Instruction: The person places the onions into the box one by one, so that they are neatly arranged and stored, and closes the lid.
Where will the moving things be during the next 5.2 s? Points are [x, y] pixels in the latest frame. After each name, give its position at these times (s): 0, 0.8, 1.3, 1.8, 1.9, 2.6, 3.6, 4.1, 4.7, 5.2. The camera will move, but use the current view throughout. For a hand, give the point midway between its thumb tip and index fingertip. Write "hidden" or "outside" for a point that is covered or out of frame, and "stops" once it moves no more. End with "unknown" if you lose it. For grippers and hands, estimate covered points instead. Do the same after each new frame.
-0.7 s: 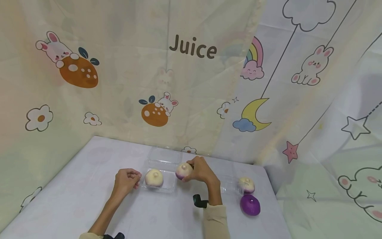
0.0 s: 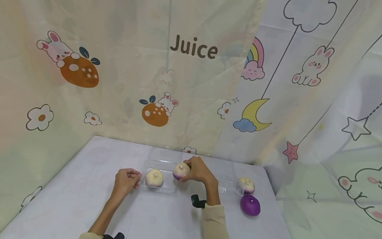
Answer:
cream and purple onion: [181, 171] [179, 171] [177, 171] [176, 170] [175, 170] [174, 171] [174, 174] [173, 174] [170, 177] [169, 178]
right hand: [181, 175] [178, 176] [177, 177] [177, 173] [177, 173] [173, 175] [173, 178] [172, 179] [171, 182] [168, 180]

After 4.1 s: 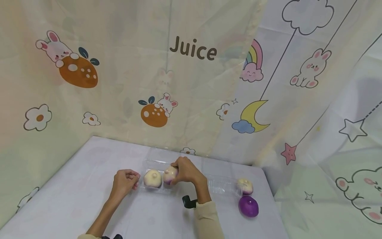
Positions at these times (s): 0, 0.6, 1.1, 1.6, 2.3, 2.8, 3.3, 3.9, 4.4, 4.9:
right hand: [171, 180] [169, 183] [167, 181] [167, 181] [167, 183] [168, 181] [168, 178] [172, 171] [178, 158] [180, 159]

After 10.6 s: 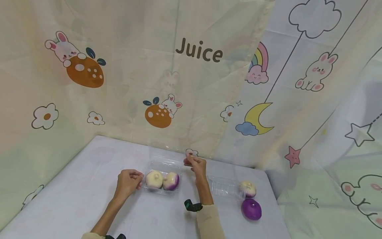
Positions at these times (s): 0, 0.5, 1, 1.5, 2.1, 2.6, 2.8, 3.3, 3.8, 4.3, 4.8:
right hand: [187, 158] [186, 159] [186, 160] [186, 162] [184, 165] [184, 167] [184, 168] [184, 169] stops

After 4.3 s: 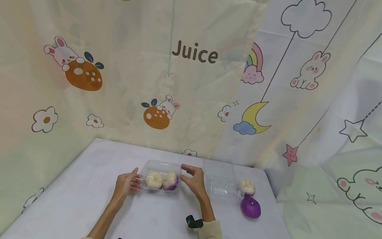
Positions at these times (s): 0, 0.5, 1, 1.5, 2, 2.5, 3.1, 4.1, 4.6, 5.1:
left hand: [139, 174] [141, 178] [140, 180] [141, 181] [142, 182] [142, 182] [142, 183] [142, 182] [142, 185] [143, 188]
right hand: [182, 171] [182, 172] [182, 172] [181, 173] [184, 171] [185, 176] [182, 183] [179, 192] stops

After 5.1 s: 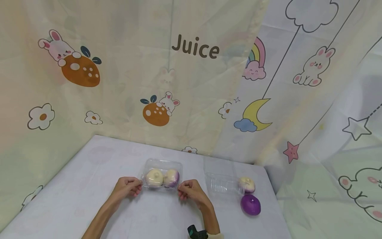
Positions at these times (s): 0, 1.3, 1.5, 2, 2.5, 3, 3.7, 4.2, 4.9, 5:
left hand: [142, 185] [143, 185] [143, 185] [143, 184] [143, 183] [143, 183] [130, 175] [132, 171] [157, 172] [164, 173]
right hand: [178, 191] [179, 191] [179, 191] [180, 191] [181, 191] [183, 191] [190, 185] [201, 176] [220, 172] [222, 172]

